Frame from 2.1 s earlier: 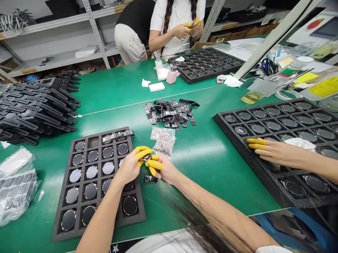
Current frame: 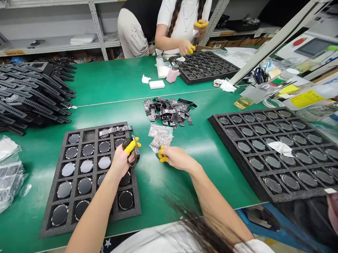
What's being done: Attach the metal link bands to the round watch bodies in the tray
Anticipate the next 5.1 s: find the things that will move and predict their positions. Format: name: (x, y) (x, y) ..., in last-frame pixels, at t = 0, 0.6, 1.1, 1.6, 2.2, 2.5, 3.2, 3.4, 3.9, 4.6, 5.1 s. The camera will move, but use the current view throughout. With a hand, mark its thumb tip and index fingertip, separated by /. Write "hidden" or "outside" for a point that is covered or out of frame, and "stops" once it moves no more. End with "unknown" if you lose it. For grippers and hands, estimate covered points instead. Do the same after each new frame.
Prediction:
metal link band: (135, 156) (146, 148) (152, 151) (151, 150) (151, 150) (153, 152) (155, 155) (155, 156) (151, 168) (151, 155) (150, 155)
round watch body: (129, 146) (141, 152) (147, 155) (146, 154) (146, 154) (147, 155) (148, 161) (148, 161) (145, 151) stops
left hand: (137, 142)/(138, 141) (147, 153)/(146, 145) (147, 158)/(151, 147) (145, 157)/(148, 145) (143, 156)/(146, 144) (149, 156)/(151, 147) (149, 162)/(154, 152) (148, 163)/(155, 153) (153, 154)/(153, 152) (138, 159)/(152, 147) (139, 157)/(152, 145)
right hand: (168, 157)/(164, 160) (165, 160)/(162, 161) (157, 153)/(159, 151) (156, 150)/(157, 146) (156, 147)/(159, 147) (155, 147)/(159, 148) (155, 159)/(150, 143) (156, 160)/(151, 143) (160, 152)/(157, 151) (147, 160)/(150, 167) (151, 154)/(151, 161)

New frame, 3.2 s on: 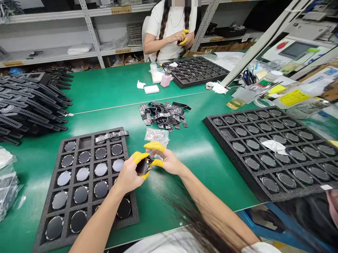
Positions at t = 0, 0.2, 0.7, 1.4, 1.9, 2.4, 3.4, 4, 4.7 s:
metal link band: (150, 160) (150, 161) (146, 174) (145, 161) (144, 160) (145, 162) (147, 155) (91, 139) (94, 139)
round watch body: (143, 166) (143, 166) (139, 157) (140, 159) (140, 158) (140, 161) (137, 159) (83, 141) (82, 142)
left hand: (145, 167)/(149, 156) (144, 168)/(150, 157) (148, 159)/(148, 157) (134, 164)/(148, 151) (135, 163)/(148, 150) (144, 162)/(150, 155) (140, 161)/(141, 157) (89, 138)/(92, 132) (84, 146)/(84, 136)
right hand: (151, 164)/(146, 147) (152, 165)/(146, 148) (155, 156)/(153, 155) (142, 165)/(146, 172) (146, 159)/(147, 166) (144, 159)/(145, 166) (154, 149)/(151, 141) (170, 134)/(172, 129) (168, 134)/(169, 130)

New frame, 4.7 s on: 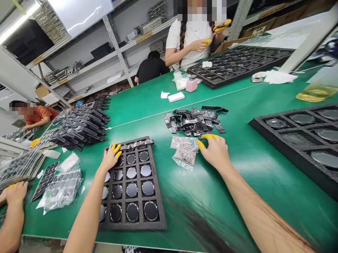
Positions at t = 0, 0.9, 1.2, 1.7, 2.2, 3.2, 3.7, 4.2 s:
metal link band: hidden (215, 106) (180, 158) (159, 164) (170, 169) (178, 164) (178, 162) (166, 170)
left hand: (119, 152)/(119, 145) (175, 160)/(178, 153) (184, 168)/(177, 149) (157, 149)/(163, 148) unknown
right hand: (198, 142)/(200, 137) (219, 105)/(217, 109) (183, 149)/(187, 153) (187, 173)/(184, 173) (176, 171)/(178, 170) (181, 162)/(184, 162) (178, 162)/(181, 163) (175, 167)/(173, 159)

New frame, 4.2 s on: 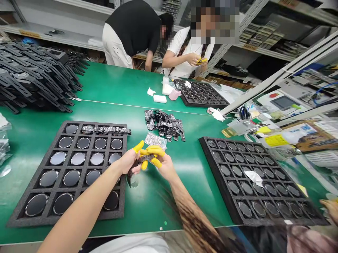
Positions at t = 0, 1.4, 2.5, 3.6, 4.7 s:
metal link band: (140, 161) (151, 170) (148, 168) (147, 167) (134, 148)
round watch body: (71, 129) (66, 128) (144, 154) (147, 152) (131, 143)
left hand: (146, 142)/(152, 162) (72, 128)/(71, 127) (135, 155)/(151, 149) (147, 156)/(152, 149) (142, 145)/(139, 142)
right hand: (151, 159)/(150, 152) (162, 150)/(156, 156) (147, 156)/(143, 163) (153, 152)/(147, 158) (155, 153)/(155, 155)

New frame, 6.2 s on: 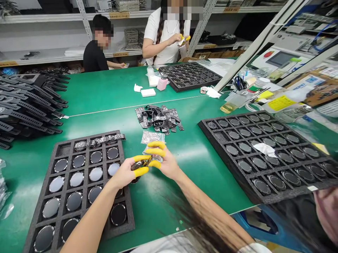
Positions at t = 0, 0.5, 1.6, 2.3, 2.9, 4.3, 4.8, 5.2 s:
metal link band: (146, 163) (142, 162) (143, 166) (141, 157) (96, 148) (70, 147) stops
round watch body: (138, 166) (137, 161) (139, 163) (129, 156) (86, 152) (64, 149) stops
metal link band: hidden hidden hidden hidden hidden hidden (151, 112) (133, 146)
left hand: (150, 168)/(150, 161) (132, 164)/(143, 152) (143, 161)/(149, 156) (130, 149)/(127, 140) (106, 147)/(107, 142) (118, 133)/(117, 125) (152, 111)/(155, 110) (141, 133)/(141, 135)
right hand: (150, 164)/(149, 155) (143, 163)/(142, 168) (144, 159)/(145, 166) (141, 161)/(142, 159) (152, 147)/(152, 139) (154, 160)/(151, 158) (159, 164)/(153, 159) (155, 165)/(152, 163)

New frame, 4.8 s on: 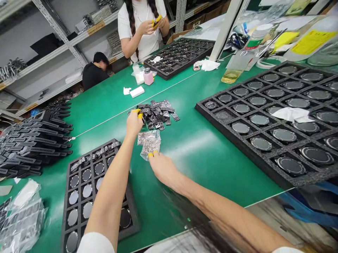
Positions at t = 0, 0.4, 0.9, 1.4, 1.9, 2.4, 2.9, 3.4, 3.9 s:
metal link band: (139, 115) (115, 157) (142, 166) (137, 166) (139, 164) (139, 163) (137, 169) (134, 183) (137, 179)
left hand: (140, 113)/(142, 111) (116, 145)/(124, 144) (139, 163)/(142, 159) (136, 162)/(140, 158) (138, 164)/(139, 158) (139, 165)/(139, 158) (134, 164)/(140, 162) (130, 168)/(137, 163) (114, 168)/(115, 165)
right hand: (158, 164)/(152, 160) (154, 166)/(153, 164) (145, 167)/(149, 166) (137, 164)/(143, 159) (137, 162)/(144, 157) (137, 161)/(144, 157) (137, 161)/(143, 160) (142, 170)/(142, 169) (139, 165)/(140, 164)

